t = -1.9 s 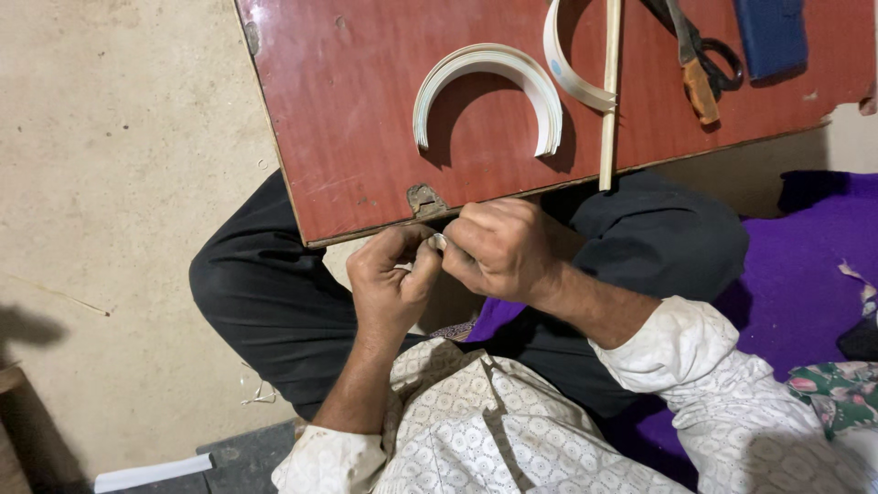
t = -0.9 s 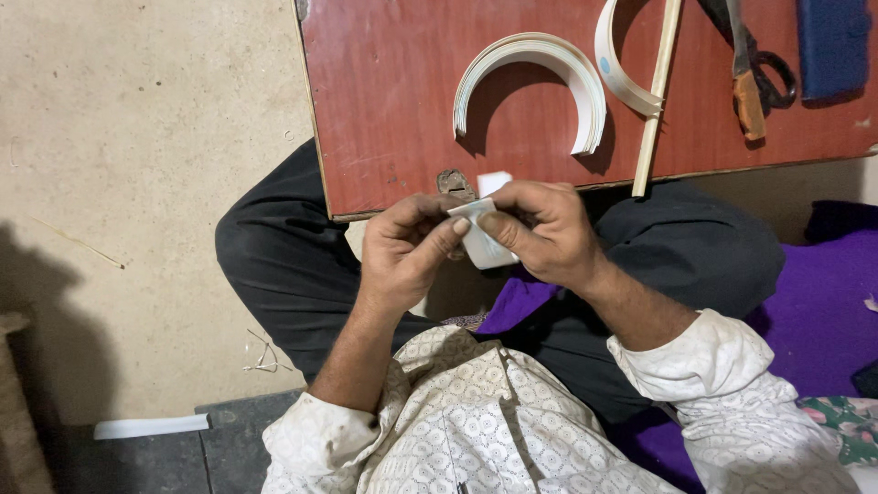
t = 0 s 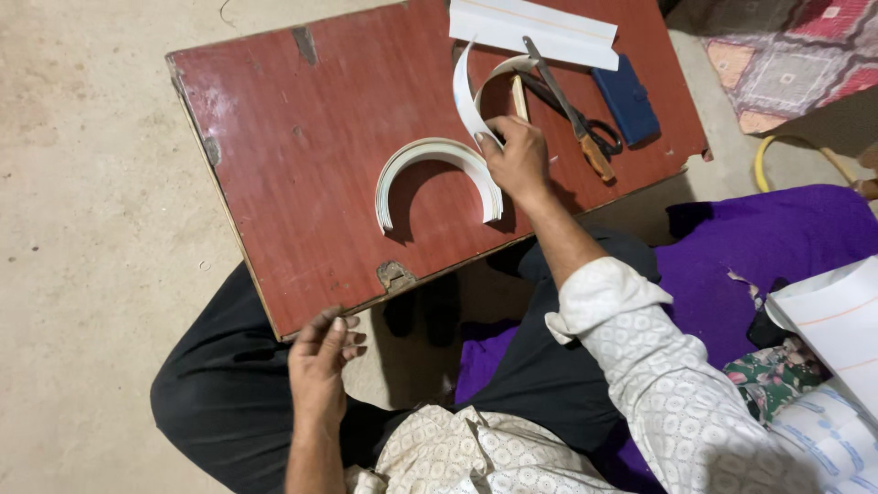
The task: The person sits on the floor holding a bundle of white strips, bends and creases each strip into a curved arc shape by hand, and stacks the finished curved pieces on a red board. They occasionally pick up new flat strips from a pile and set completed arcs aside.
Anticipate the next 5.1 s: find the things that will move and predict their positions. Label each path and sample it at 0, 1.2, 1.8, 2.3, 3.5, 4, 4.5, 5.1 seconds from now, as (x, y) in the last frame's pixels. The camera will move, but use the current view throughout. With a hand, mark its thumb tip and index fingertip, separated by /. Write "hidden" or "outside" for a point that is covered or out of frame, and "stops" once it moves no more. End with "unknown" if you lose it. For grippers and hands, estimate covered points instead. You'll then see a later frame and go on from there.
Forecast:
white paper strip: hidden hidden (413, 152) (418, 143) (383, 306) (344, 363) (345, 380) (388, 380)
stack of curved white strips: (436, 148) (404, 159) (418, 160) (425, 164) stops
left hand: (338, 325)/(340, 311) (369, 336)/(373, 320) (367, 336)/(372, 321) (370, 337)/(375, 323) (347, 341)/(320, 310) unknown
right hand: (476, 129)/(481, 123) (432, 143)/(437, 141) (438, 142)/(443, 138) (435, 138)/(449, 133) (410, 331)/(419, 332) (374, 395)/(384, 381) (377, 382)/(375, 371) (374, 332)/(369, 321)

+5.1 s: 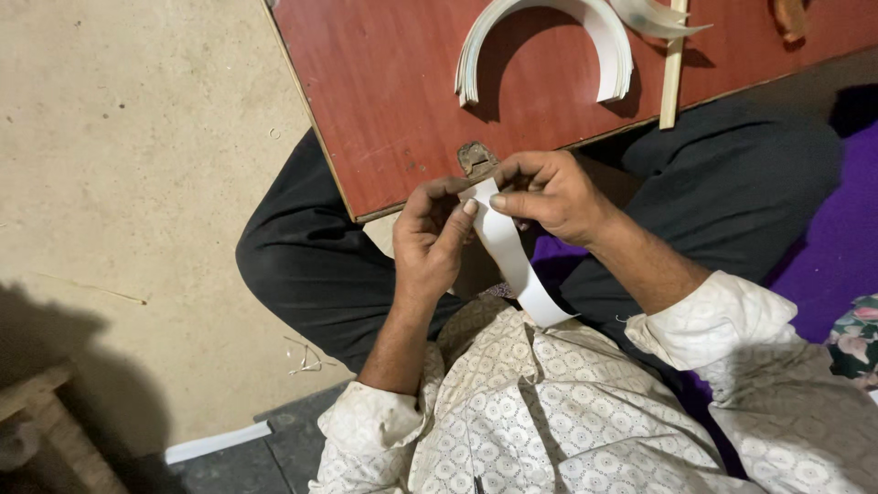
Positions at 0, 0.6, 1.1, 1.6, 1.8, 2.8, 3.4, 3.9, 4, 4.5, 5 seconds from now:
white paper strip: (509, 254) (509, 291) (495, 278) (517, 270) (528, 285) (535, 298) (530, 311) (512, 285) (516, 291) (568, 280) (591, 316)
left hand: (471, 205)/(464, 188) (459, 239)/(464, 234) (419, 236)/(420, 226) unknown
right hand: (498, 203)/(490, 192) (491, 227)/(481, 217) (460, 229)/(453, 211) (480, 223)/(473, 207) (516, 219)/(515, 204) (521, 227)/(525, 220) (506, 231)/(505, 219) (536, 172)/(534, 167) (529, 182)/(524, 176) (504, 243)/(503, 234) (500, 245)/(497, 234)

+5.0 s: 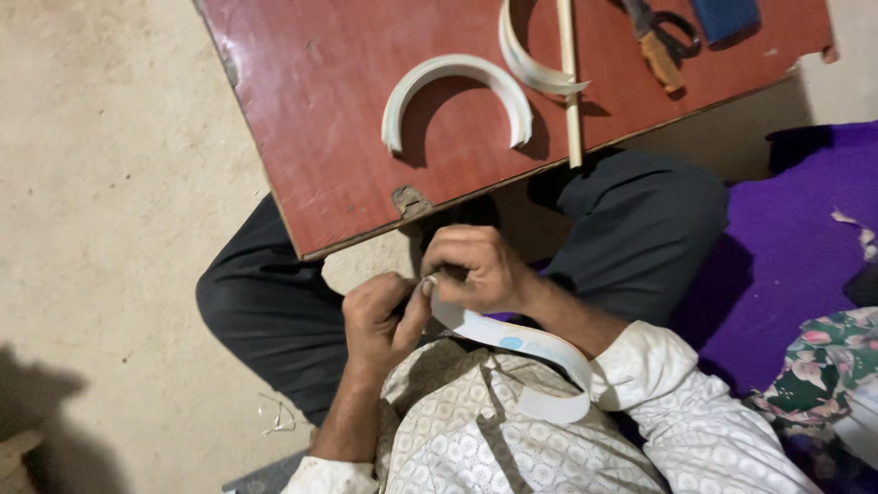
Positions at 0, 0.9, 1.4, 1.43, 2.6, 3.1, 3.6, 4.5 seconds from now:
white paper strip: (528, 342) (452, 215) (447, 201) (447, 197) (514, 10) (505, 1) hidden hidden
left hand: (427, 284)/(418, 296) (486, 342)/(489, 328) (450, 317)/(462, 292) (447, 312)/(456, 292) (403, 264)/(411, 251) (408, 270)/(414, 257) (403, 266)/(408, 255) (280, 141)/(287, 158)
right hand: (439, 278)/(436, 268) (464, 235)/(457, 215) (465, 232)/(451, 222) (467, 233)/(450, 224) (531, 74)/(539, 53) (522, 64)/(518, 48) (504, 62)/(510, 34) (532, 73)/(528, 65)

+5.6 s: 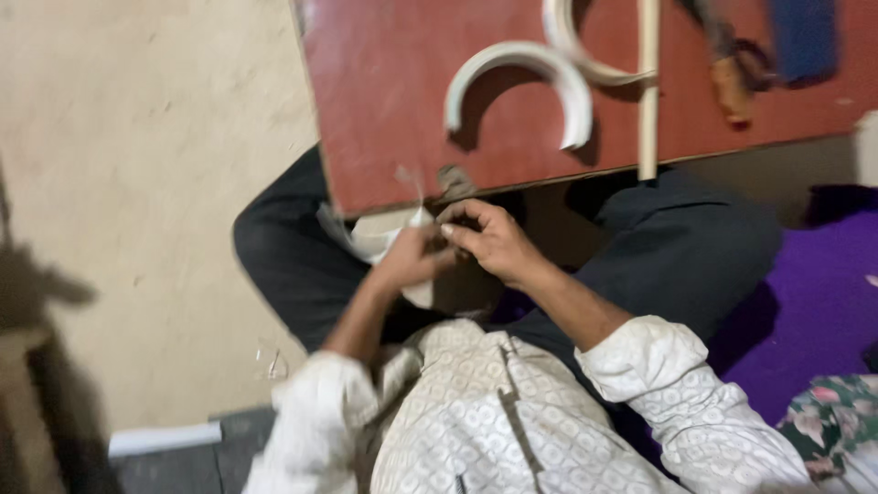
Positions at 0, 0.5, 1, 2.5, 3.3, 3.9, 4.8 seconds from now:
white paper strip: (377, 240) (362, 181) (362, 195) (506, 298) (501, 309) (498, 312) (502, 347)
left hand: (456, 248)/(452, 242) (424, 210)/(417, 216) (425, 239)/(417, 221) (474, 230)/(467, 198) (477, 249)/(481, 234) (483, 254)/(484, 240) (473, 244)/(464, 256)
right hand: (447, 228)/(442, 218) (411, 202)/(415, 189) (353, 201)/(347, 173) (495, 244)/(493, 203) (500, 242)/(494, 230) (500, 245)/(498, 237) (483, 247)/(489, 237)

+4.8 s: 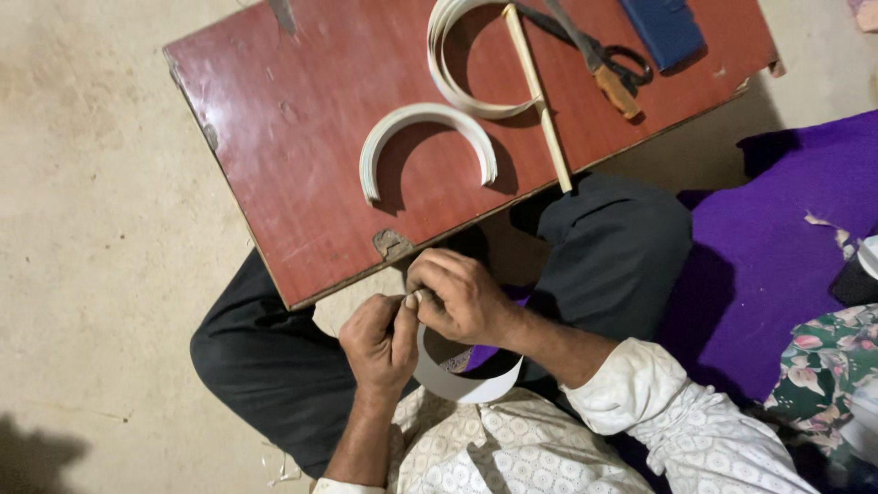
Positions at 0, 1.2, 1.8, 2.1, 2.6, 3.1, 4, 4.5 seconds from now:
white paper strip: (464, 388) (494, 379) (433, 351) (410, 281) (404, 318) (381, 300) (392, 106) (436, 63)
left hand: (411, 297)/(407, 309) (417, 321)/(415, 336) (350, 305)/(351, 316) (380, 298)/(373, 283) (387, 357)/(384, 346) (339, 341)/(325, 342) (329, 307)/(325, 284) (365, 317)/(367, 301)
right hand: (419, 297)/(422, 286) (424, 315)/(418, 305) (431, 267)/(434, 257) (431, 289)/(422, 258) (434, 283)/(431, 272) (432, 302)/(418, 283) (451, 135)/(443, 118) (453, 85)/(468, 79)

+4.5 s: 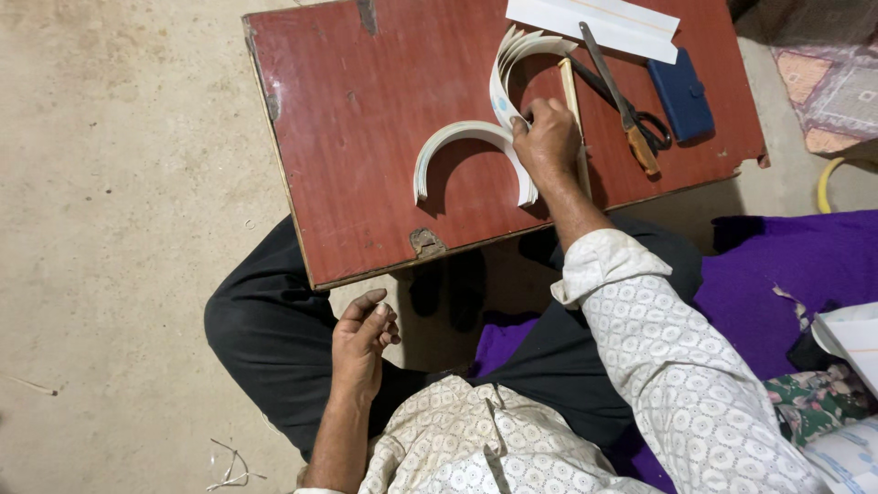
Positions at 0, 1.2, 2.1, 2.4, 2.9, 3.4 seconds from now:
stack of curved white strips: (472, 130) (445, 144) (379, 165) (409, 155) (442, 146) (428, 156)
left hand: (382, 308)/(383, 294) (393, 311)/(394, 297) (319, 205)/(307, 205) (330, 191)/(320, 201) (321, 190)/(312, 192) (317, 197)/(307, 200)
right hand: (509, 113)/(524, 110) (457, 155)/(470, 142) (472, 221)/(462, 177) (488, 251)/(474, 213) (484, 259)/(471, 222) (476, 260)/(466, 226)

